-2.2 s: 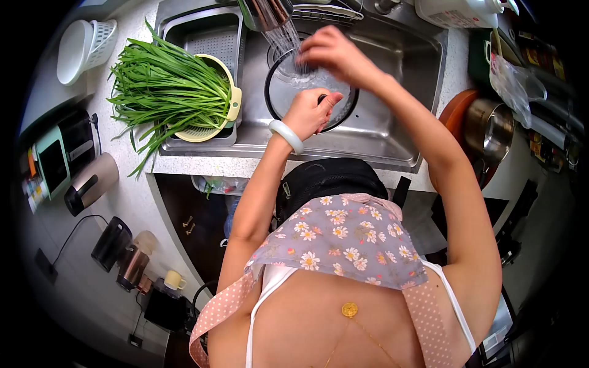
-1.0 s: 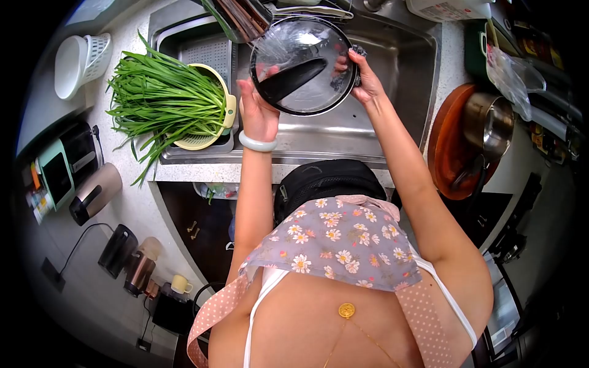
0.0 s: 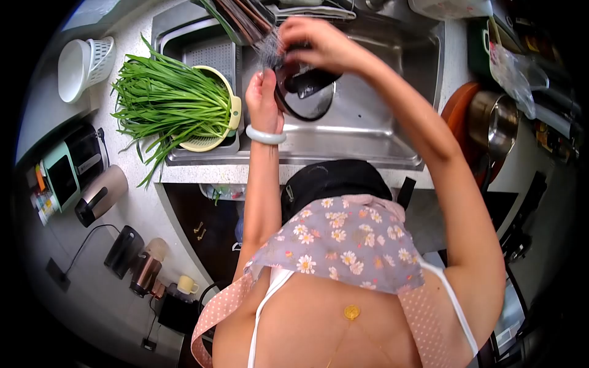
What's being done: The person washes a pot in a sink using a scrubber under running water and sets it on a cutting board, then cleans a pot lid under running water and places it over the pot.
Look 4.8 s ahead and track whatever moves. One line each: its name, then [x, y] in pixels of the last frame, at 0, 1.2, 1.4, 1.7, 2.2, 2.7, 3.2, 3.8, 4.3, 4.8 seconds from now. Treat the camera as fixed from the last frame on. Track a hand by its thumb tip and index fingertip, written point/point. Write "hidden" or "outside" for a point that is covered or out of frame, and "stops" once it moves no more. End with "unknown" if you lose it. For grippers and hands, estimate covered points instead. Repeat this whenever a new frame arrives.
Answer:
glass pot lid with black handle: [304, 81] [285, 63] [289, 64] [288, 62] [292, 71] [303, 88] [287, 81] [283, 71] [315, 54] [308, 61]
steel wool scrubber: [271, 52] [292, 69] [280, 86] [290, 77] [295, 66] [275, 62] [288, 0] stops
left hand: [267, 68]/[275, 71] [239, 79]/[255, 67] [241, 81]/[254, 71] [239, 85]/[255, 73] [232, 92]/[255, 84] [239, 88]/[265, 84] [226, 93]/[253, 87] [221, 84]/[244, 81] [260, 73]/[283, 72] [313, 86]/[298, 88]
right hand: [292, 50]/[287, 40] [309, 71]/[303, 63] [303, 86]/[295, 81] [313, 82]/[306, 80] [311, 66]/[304, 61] [298, 58]/[285, 52] [304, 2]/outside [324, 41]/[316, 48] [345, 16]/[328, 19] [322, 65]/[315, 67]

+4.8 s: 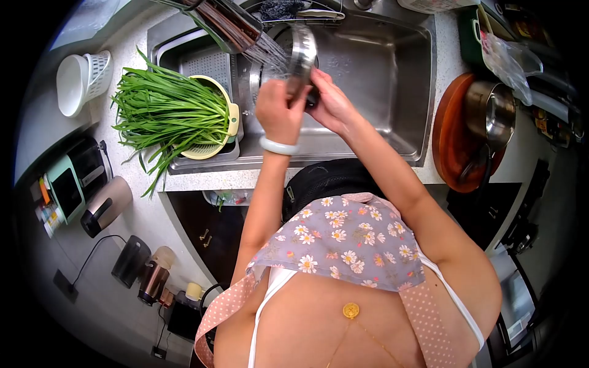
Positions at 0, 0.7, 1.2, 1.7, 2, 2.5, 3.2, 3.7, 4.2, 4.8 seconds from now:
glass pot lid with black handle: [300, 64] [278, 61] [294, 51] [301, 56] [297, 64] [289, 76] [290, 79] [359, 119] [496, 148] [516, 141]
left hand: [306, 88]/[291, 91] [277, 99]/[250, 82] [279, 75]/[281, 72] [278, 87]/[282, 79] [277, 79]/[286, 81] [246, 81]/[248, 75] [223, 0]/outside [227, 15]/outside [264, 101]/[251, 80] [312, 135]/[305, 113]
right hand: [314, 67]/[308, 70] [287, 67]/[280, 65] [310, 45]/[300, 40] [319, 52]/[309, 50] [320, 55]/[315, 52] [310, 63]/[314, 48] [308, 85]/[290, 71] [356, 111]/[351, 93] [509, 159]/[520, 146] [524, 139]/[532, 138]

